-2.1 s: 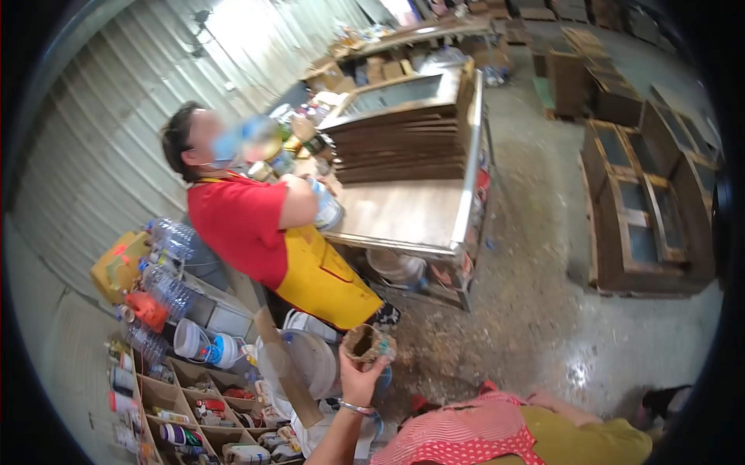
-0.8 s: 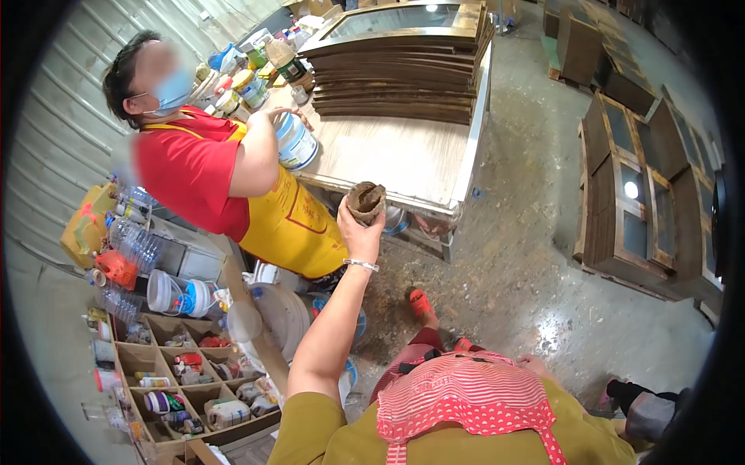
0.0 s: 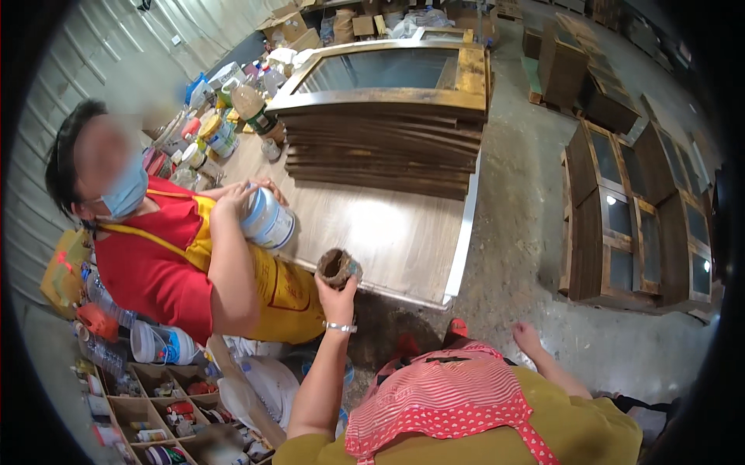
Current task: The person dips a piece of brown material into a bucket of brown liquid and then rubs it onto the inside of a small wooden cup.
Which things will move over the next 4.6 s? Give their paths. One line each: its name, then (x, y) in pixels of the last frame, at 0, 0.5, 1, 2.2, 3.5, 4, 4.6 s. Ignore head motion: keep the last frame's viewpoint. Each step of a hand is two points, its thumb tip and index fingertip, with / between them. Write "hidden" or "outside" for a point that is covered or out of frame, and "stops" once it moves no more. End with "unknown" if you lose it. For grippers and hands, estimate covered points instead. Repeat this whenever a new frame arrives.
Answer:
small brown-stained cup: (338, 269) (332, 274) (350, 266) (336, 280) (382, 321) (390, 374) (359, 462)
left hand: (354, 275)/(328, 262) (350, 277)/(321, 266) (370, 272)/(338, 258) (356, 284)/(320, 275) (403, 326)/(360, 316) (414, 383)/(368, 352) outside/(345, 446)
right hand: (511, 329)/(513, 328) (475, 195)/(478, 196) (476, 168)/(470, 147) (433, 268)/(424, 258) (434, 267)/(425, 257) (449, 273)/(443, 264) (494, 387)/(492, 383)

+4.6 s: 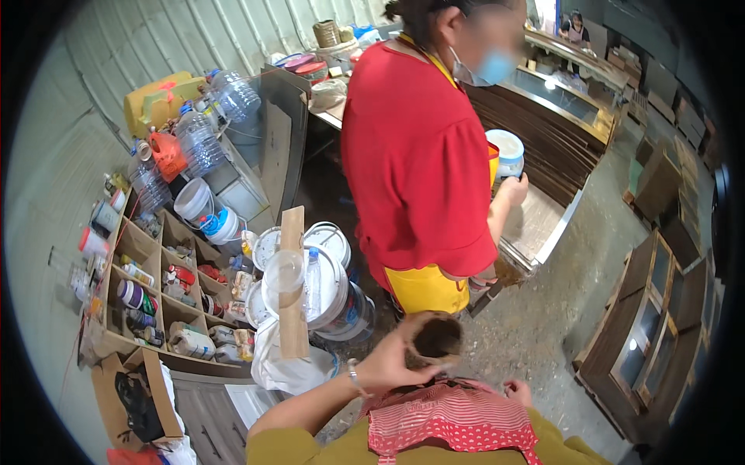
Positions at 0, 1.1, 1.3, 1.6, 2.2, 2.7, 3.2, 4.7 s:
small brown-stained cup: (434, 342) (263, 270) (255, 263) (257, 247) (354, 147) (390, 119) (376, 104) (333, 104)
left hand: (433, 370)/(438, 313) (278, 289)/(247, 265) (269, 281)/(242, 259) (275, 263)/(258, 243) (354, 167)/(338, 146) (391, 136)/(386, 122) (380, 122)/(373, 110) (339, 119)/(332, 111)
right hand: (505, 391)/(504, 387) (471, 424)/(474, 426) (454, 418)/(462, 420) (437, 352)/(437, 353) (443, 255)/(441, 260) (461, 226)/(460, 224) (437, 202)/(434, 203) (396, 147)/(398, 144)

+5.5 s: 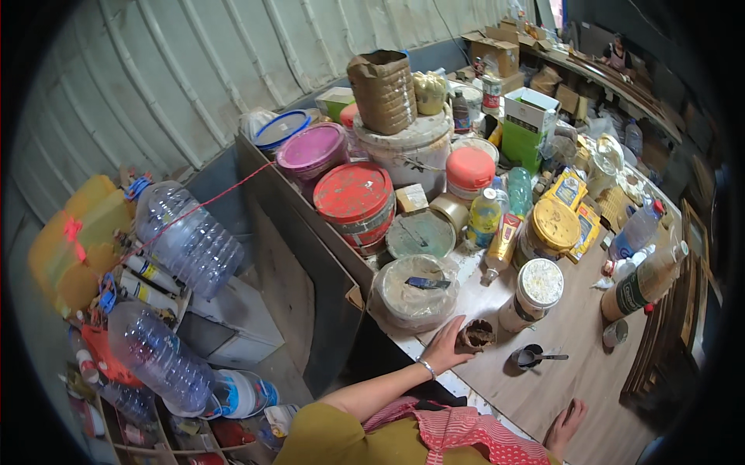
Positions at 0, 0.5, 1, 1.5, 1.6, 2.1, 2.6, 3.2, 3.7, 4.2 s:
pink bucket lid: (311, 146) (311, 146) (311, 146) (311, 147) (314, 144) (298, 111) (289, 109) (269, 107) (472, 169) hidden
left hand: (472, 353)/(463, 316) (322, 235)/(327, 239) (304, 157)/(303, 156) (330, 173)/(324, 159) (326, 180)/(321, 163) (295, 133)/(291, 130) (294, 130)/(287, 126) (230, 168)/(218, 145) (375, 211)/(392, 206) (375, 204)/(390, 203)
right hand: (567, 414)/(575, 401) (565, 412)/(576, 400) (603, 419)/(615, 409) (561, 363)/(565, 352) (550, 358)/(553, 347) (522, 351)/(524, 340) (509, 345)/(508, 333) (480, 361)/(480, 343) (473, 373)/(482, 365) (480, 387)/(489, 379)

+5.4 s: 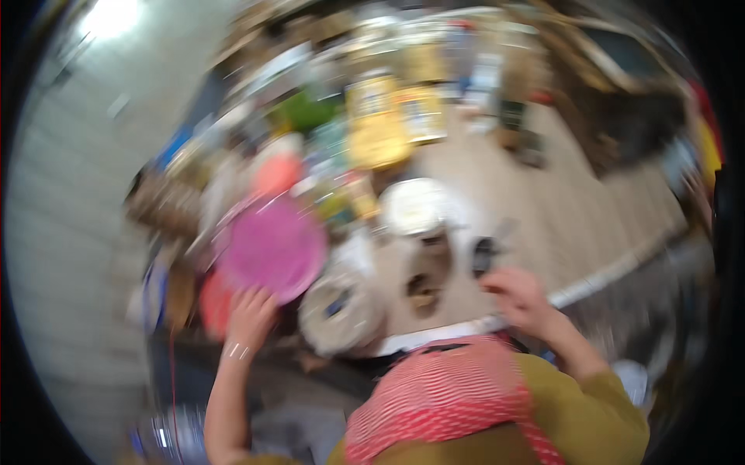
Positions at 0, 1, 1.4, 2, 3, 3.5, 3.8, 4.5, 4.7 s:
large brown-stained cut-off plastic jug: (166, 203) (167, 206) (159, 214) (169, 226) (164, 220) (160, 227) (154, 218) (158, 212) (153, 211)
bottle-top scoop with red cap: hidden hidden hidden (172, 229) (180, 223) (151, 222) (103, 206) (142, 156) (147, 154)
left hand: (274, 314)/(274, 298) (170, 211)/(125, 214) (178, 224)/(137, 231) (199, 240)/(155, 254) (197, 229)/(149, 243) (188, 226)/(138, 242) (182, 222)/(135, 235) (169, 210)/(129, 214) (164, 216)/(120, 222)
right hand: (496, 296)/(483, 286) (360, 312)/(340, 307) (325, 286)/(308, 277) (164, 218)/(164, 211) (174, 212)/(170, 211) (146, 210)/(143, 206) (125, 207)/(108, 199) (140, 130)/(156, 151) (149, 128)/(163, 152)

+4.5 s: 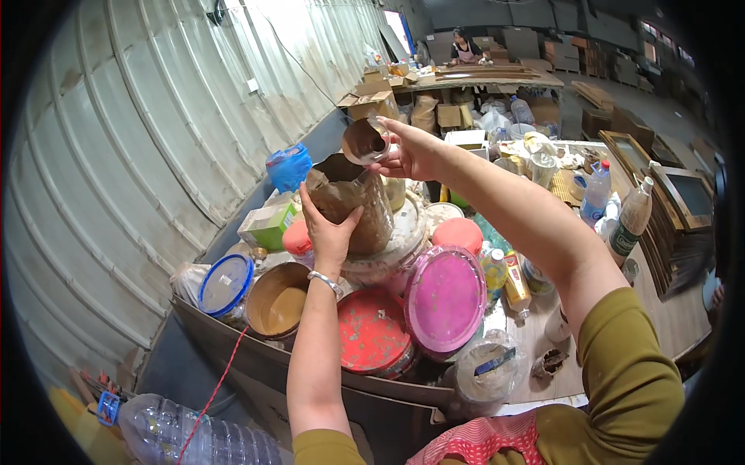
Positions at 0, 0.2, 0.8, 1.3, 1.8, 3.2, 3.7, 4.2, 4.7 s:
bottle-top scoop with red cap: (367, 141) (382, 144) (400, 219) (433, 253) (449, 257) (493, 254) (478, 228) (465, 216) (563, 255)
left hand: (360, 210)/(301, 185) (353, 213)/(294, 185) (414, 244)/(352, 188) (440, 282)/(364, 226) (330, 214)/(318, 193) (340, 184)/(325, 182) (332, 197)/(322, 192) (333, 169)/(319, 171) (431, 354)/(434, 345)
right hand: (380, 116)/(375, 147) (398, 122)/(392, 153) (420, 186)/(413, 225) (444, 280)/(439, 213) (460, 281)/(459, 230) (501, 275)/(499, 230) (485, 255)/(485, 206) (477, 243)/(477, 195) (564, 282)/(561, 238)

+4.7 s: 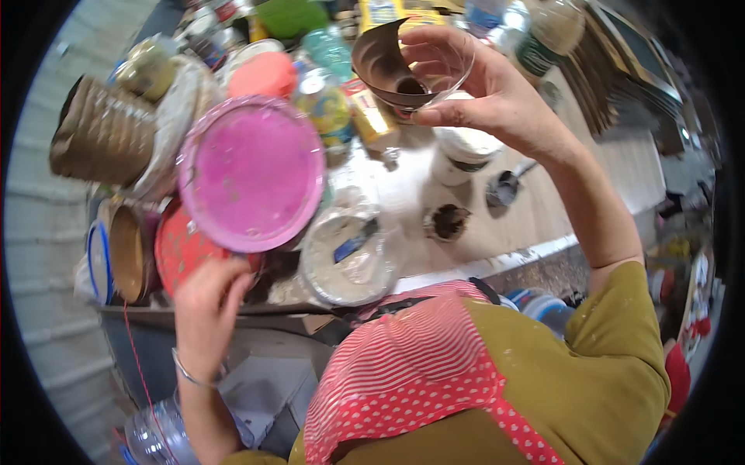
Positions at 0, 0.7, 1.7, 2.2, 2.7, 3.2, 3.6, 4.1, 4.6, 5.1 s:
small brown-stained cup: (446, 223) (446, 223) (416, 256) (339, 321) (191, 353) (180, 362) (200, 384) (206, 389) stops
bottle-top scoop with red cap: (410, 67) (603, 124) (517, 195) (485, 218) (331, 257) (100, 278) (125, 255) (142, 255) (144, 253) (147, 246)
left hand: (238, 282)/(236, 269) (438, 270)/(400, 225) (429, 267)/(385, 232) (352, 313)/(297, 304) (222, 339)/(181, 337) (209, 345)/(177, 350) (227, 368)/(197, 376) (230, 375)/(204, 383) stops
right hand: (420, 119)/(403, 38) (590, 158)/(602, 100) (524, 221)/(533, 168) (493, 258)/(480, 184) (349, 278)/(320, 219) (120, 305)/(87, 253) (131, 252)/(115, 247) (141, 240)/(136, 238) (143, 234)/(139, 233) (152, 242)/(149, 242)

